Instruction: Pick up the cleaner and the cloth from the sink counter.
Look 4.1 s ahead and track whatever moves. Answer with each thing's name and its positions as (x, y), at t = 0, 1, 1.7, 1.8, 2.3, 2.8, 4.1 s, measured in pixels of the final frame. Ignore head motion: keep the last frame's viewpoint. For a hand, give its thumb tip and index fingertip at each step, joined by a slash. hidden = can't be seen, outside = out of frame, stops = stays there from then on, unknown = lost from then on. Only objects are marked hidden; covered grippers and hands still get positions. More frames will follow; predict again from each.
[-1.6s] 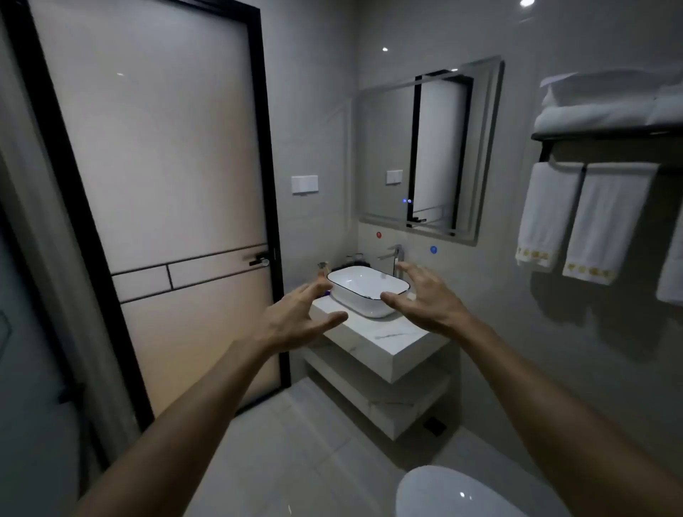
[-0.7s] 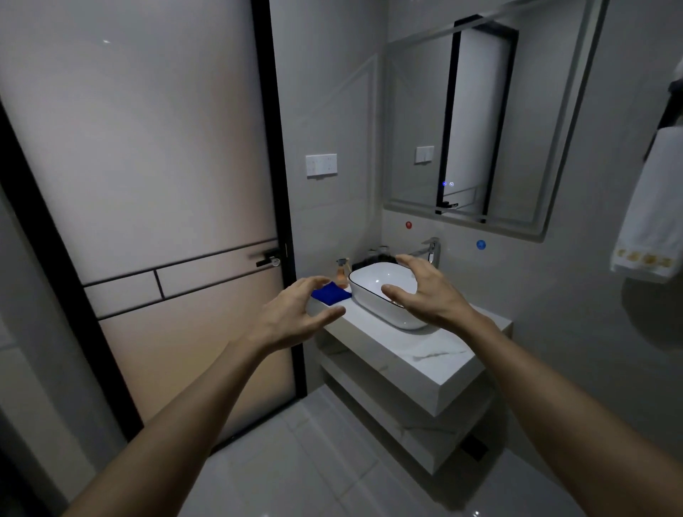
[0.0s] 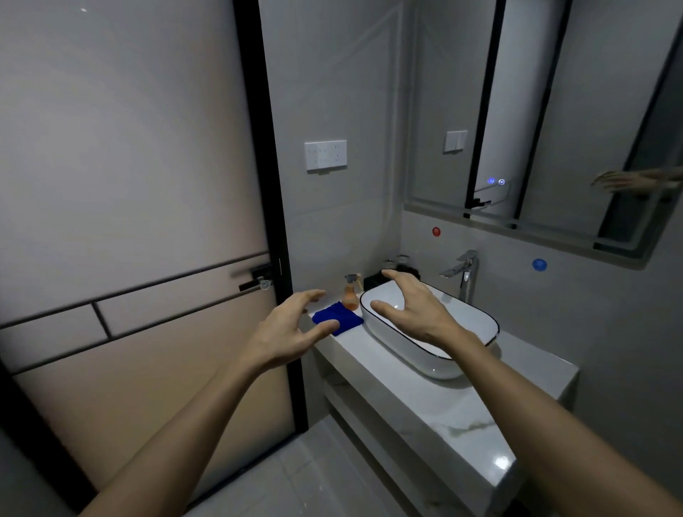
left hand: (337, 319)/(324, 285) (312, 264)/(309, 259) (322, 313)/(323, 313) (322, 314)/(324, 315) (321, 312)/(319, 311) (317, 312)/(318, 314) (319, 287)/(323, 287)
right hand: (371, 298)/(384, 266) (339, 264)/(344, 257) (345, 306)/(345, 306) (345, 310)/(346, 311) (331, 325)/(338, 324) (334, 327)/(336, 329) (317, 324)/(326, 306)

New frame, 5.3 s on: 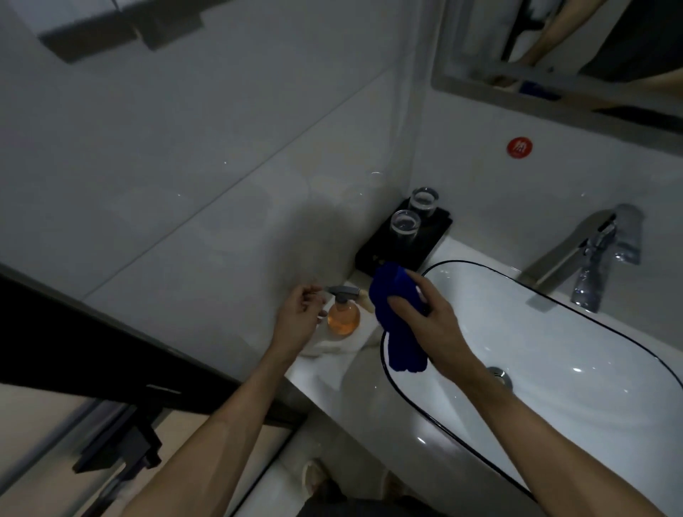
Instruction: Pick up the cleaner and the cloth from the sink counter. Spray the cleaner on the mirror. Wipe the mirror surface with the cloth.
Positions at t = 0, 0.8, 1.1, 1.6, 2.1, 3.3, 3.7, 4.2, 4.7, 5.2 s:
blue cleaning cloth: (399, 317) (444, 287) (463, 273) (536, 254) outside hidden hidden hidden hidden hidden
orange spray bottle: (344, 312) (349, 312) (358, 292) (402, 247) (570, 208) hidden hidden hidden hidden hidden
left hand: (318, 296)/(320, 292) (352, 293)/(349, 296) (366, 257)/(365, 265) (434, 177)/(427, 186) outside/(657, 132) unknown
right hand: (392, 299)/(399, 271) (443, 265)/(455, 241) (466, 248)/(477, 227) (549, 225)/(570, 204) outside unknown

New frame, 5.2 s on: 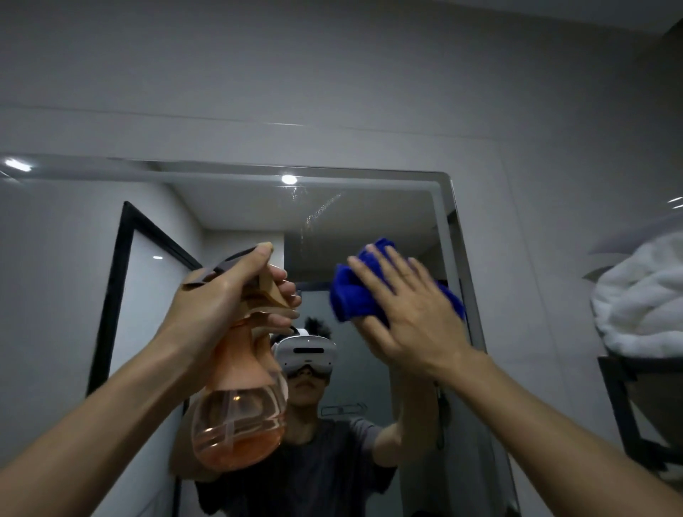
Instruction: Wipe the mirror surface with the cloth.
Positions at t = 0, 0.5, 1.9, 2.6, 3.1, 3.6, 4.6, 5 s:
blue cleaning cloth: (384, 288) (409, 202) (320, 297) (351, 304) (286, 231) (243, 305) (243, 297) (301, 207)
orange spray bottle: (241, 372) (221, 351) (169, 383) (26, 417) (18, 399) outside outside outside
left hand: (274, 249)/(289, 274) (258, 230)/(272, 259) (213, 251)/(227, 278) (95, 266)/(116, 302) (72, 250)/(109, 282) (50, 259)/(88, 289) (14, 275)/(46, 304) outside/(35, 296)
right hand: (359, 313)/(358, 256) (382, 181)/(402, 148) (284, 319)/(300, 263) (317, 299)/(358, 259) (248, 216)/(292, 189) (202, 324)/(238, 268) (207, 320)/(228, 270) (267, 194)/(303, 169)

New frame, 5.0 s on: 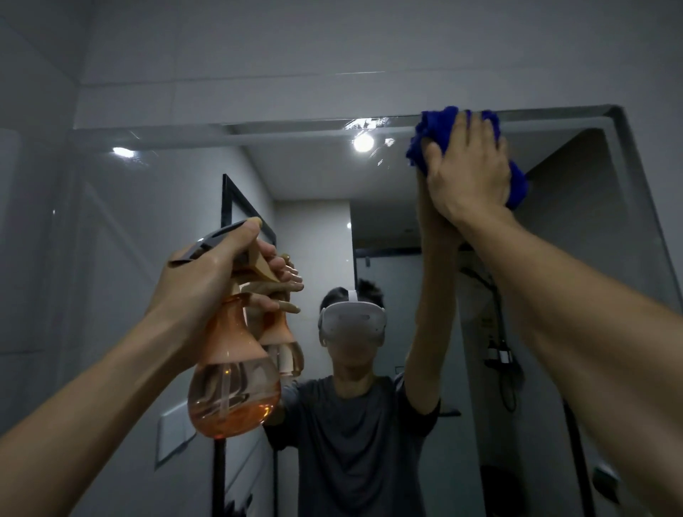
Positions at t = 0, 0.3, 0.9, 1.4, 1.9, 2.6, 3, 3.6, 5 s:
blue cleaning cloth: (465, 156) (354, 221) (362, 249) (250, 207) (304, 214) (235, 248) (375, 199) (225, 243) (115, 148)
orange spray bottle: (233, 342) (216, 354) (122, 393) (9, 377) (36, 385) (50, 373) (30, 374) outside outside
left hand: (257, 220)/(276, 247) (240, 233)/(260, 256) (152, 263)/(168, 294) (35, 224)/(84, 255) (62, 240)/(107, 269) (82, 237)/(120, 266) (71, 238)/(109, 270) outside/(29, 282) outside
right hand: (433, 144)/(466, 114) (318, 237)/(337, 191) (327, 266)/(345, 217) (205, 216)/(235, 170) (269, 229)/(290, 183) (194, 281)/(206, 227) (338, 201)/(366, 160) (178, 261)/(202, 211) (56, 159)/(81, 120)

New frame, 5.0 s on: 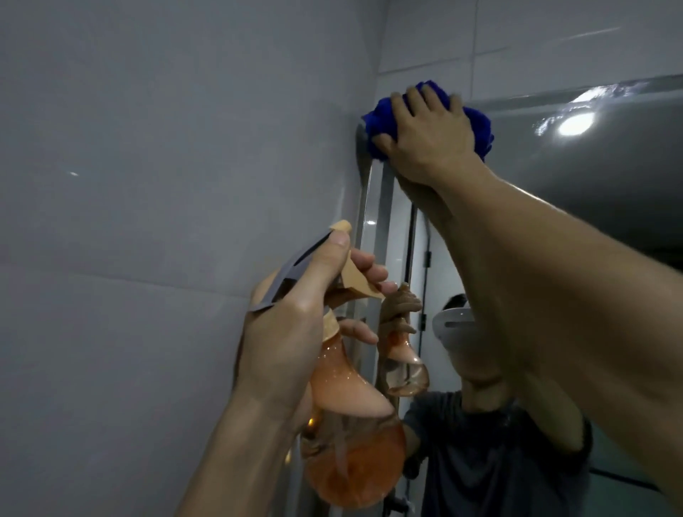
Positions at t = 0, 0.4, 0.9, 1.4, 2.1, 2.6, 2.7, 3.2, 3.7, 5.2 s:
blue cleaning cloth: (427, 126) (423, 278) (476, 161) (572, 249) outside outside outside outside outside outside
orange spray bottle: (343, 384) (369, 396) (398, 401) (469, 456) outside hidden hidden hidden hidden outside
left hand: (347, 242)/(377, 268) (367, 247)/(396, 268) (405, 256)/(427, 282) (487, 297)/(503, 328) outside unknown
right hand: (380, 138)/(398, 100) (389, 325)/(368, 269) (431, 178)/(445, 130) (524, 278)/(530, 216) outside outside outside outside outside outside

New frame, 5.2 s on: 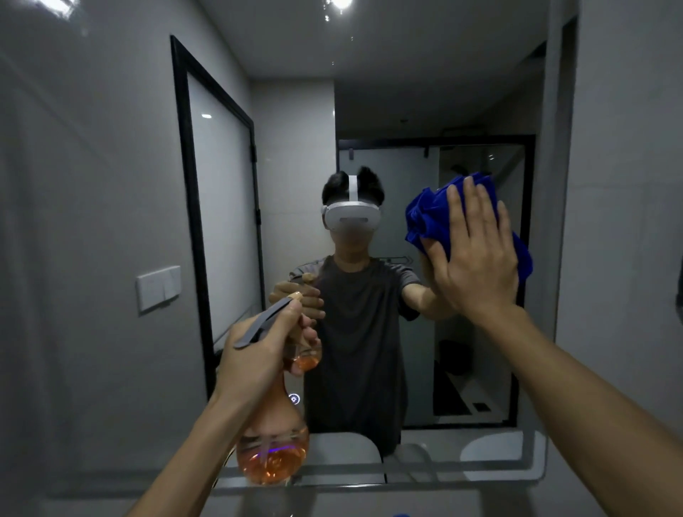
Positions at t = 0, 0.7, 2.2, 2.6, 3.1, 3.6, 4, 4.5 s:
blue cleaning cloth: (464, 226) (347, 262) (406, 247) (362, 228) (245, 271) (308, 223) (220, 232) (315, 253)
orange spray bottle: (271, 403) (212, 393) (149, 406) (117, 413) (89, 409) (61, 404) (38, 394) (45, 416)
left hand: (294, 303)/(309, 321) (244, 297)/(262, 312) (184, 302)/(204, 316) (156, 311)/(173, 330) (117, 308)/(142, 320) (90, 305)/(118, 320) (68, 294)/(100, 310) (87, 304)/(113, 323)
right hand: (430, 234)/(460, 187) (311, 274)/(335, 224) (378, 249)/(410, 205) (332, 222)/(370, 181) (216, 288)/(229, 237) (288, 245)/(289, 192) (189, 248)/(203, 196) (293, 273)/(293, 225)

